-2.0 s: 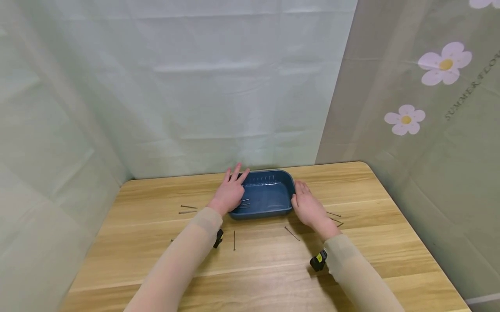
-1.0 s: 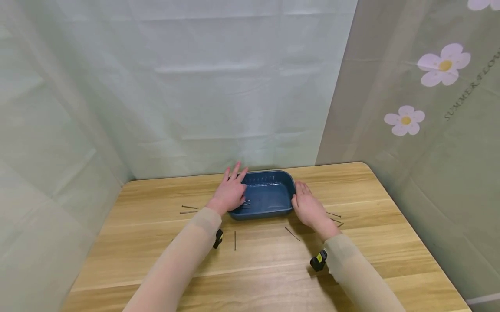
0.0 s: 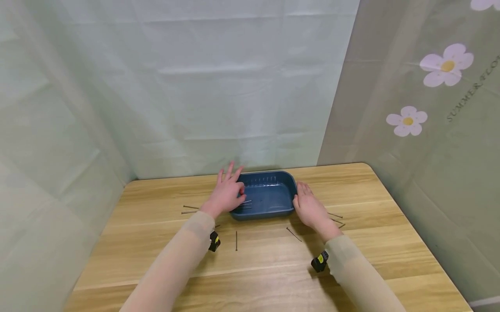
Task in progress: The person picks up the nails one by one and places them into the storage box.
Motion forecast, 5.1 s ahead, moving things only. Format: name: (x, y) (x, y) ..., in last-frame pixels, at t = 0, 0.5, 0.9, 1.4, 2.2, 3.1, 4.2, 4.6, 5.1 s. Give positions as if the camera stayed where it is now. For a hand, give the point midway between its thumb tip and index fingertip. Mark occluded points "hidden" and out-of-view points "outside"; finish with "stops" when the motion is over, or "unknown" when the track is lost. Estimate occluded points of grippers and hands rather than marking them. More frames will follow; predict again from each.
left hand: (234, 198) (233, 196) (225, 199) (205, 212) (179, 242) (173, 251) stops

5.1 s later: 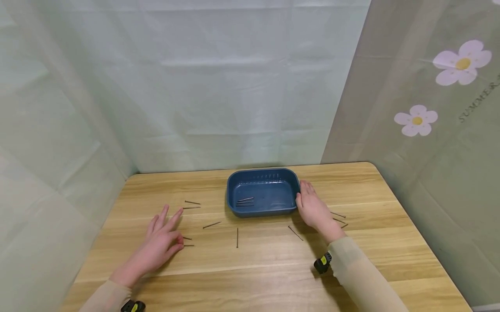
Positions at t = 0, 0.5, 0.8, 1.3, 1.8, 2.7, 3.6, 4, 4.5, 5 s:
thin dark metal nail: (188, 245) (189, 246) (189, 246) (188, 245) (189, 241) (192, 238) (192, 238) (197, 230) (208, 225) (219, 219)
left hand: (173, 248) (173, 249) (173, 250) (173, 249) (173, 248) (176, 246) (176, 245) (181, 238) unknown

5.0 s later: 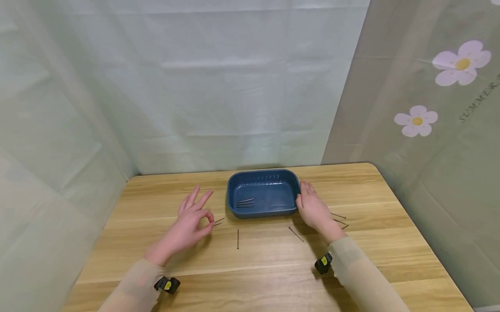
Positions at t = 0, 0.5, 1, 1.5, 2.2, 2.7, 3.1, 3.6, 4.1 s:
thin dark metal nail: (219, 220) (230, 214) (237, 209) (246, 199) (249, 195) (249, 196) stops
left hand: (204, 226) (215, 220) (221, 215) (230, 204) (233, 199) (232, 198) stops

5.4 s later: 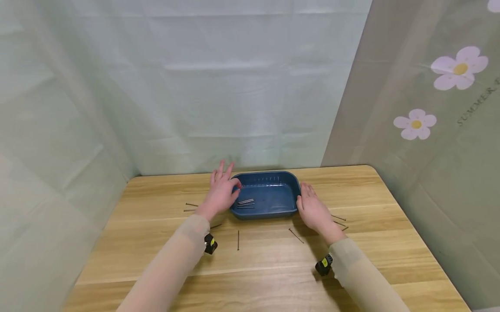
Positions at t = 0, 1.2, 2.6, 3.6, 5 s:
left hand: (231, 191) (188, 217) (173, 241) stops

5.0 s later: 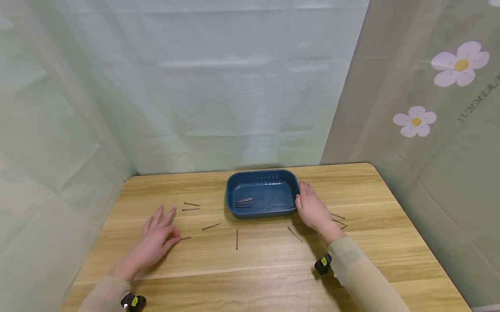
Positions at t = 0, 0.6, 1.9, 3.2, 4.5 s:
thin dark metal nail: (185, 238) (188, 233) (219, 220) (238, 206) (247, 199)
left hand: (169, 241) (172, 238) (204, 224) (222, 212) (232, 198)

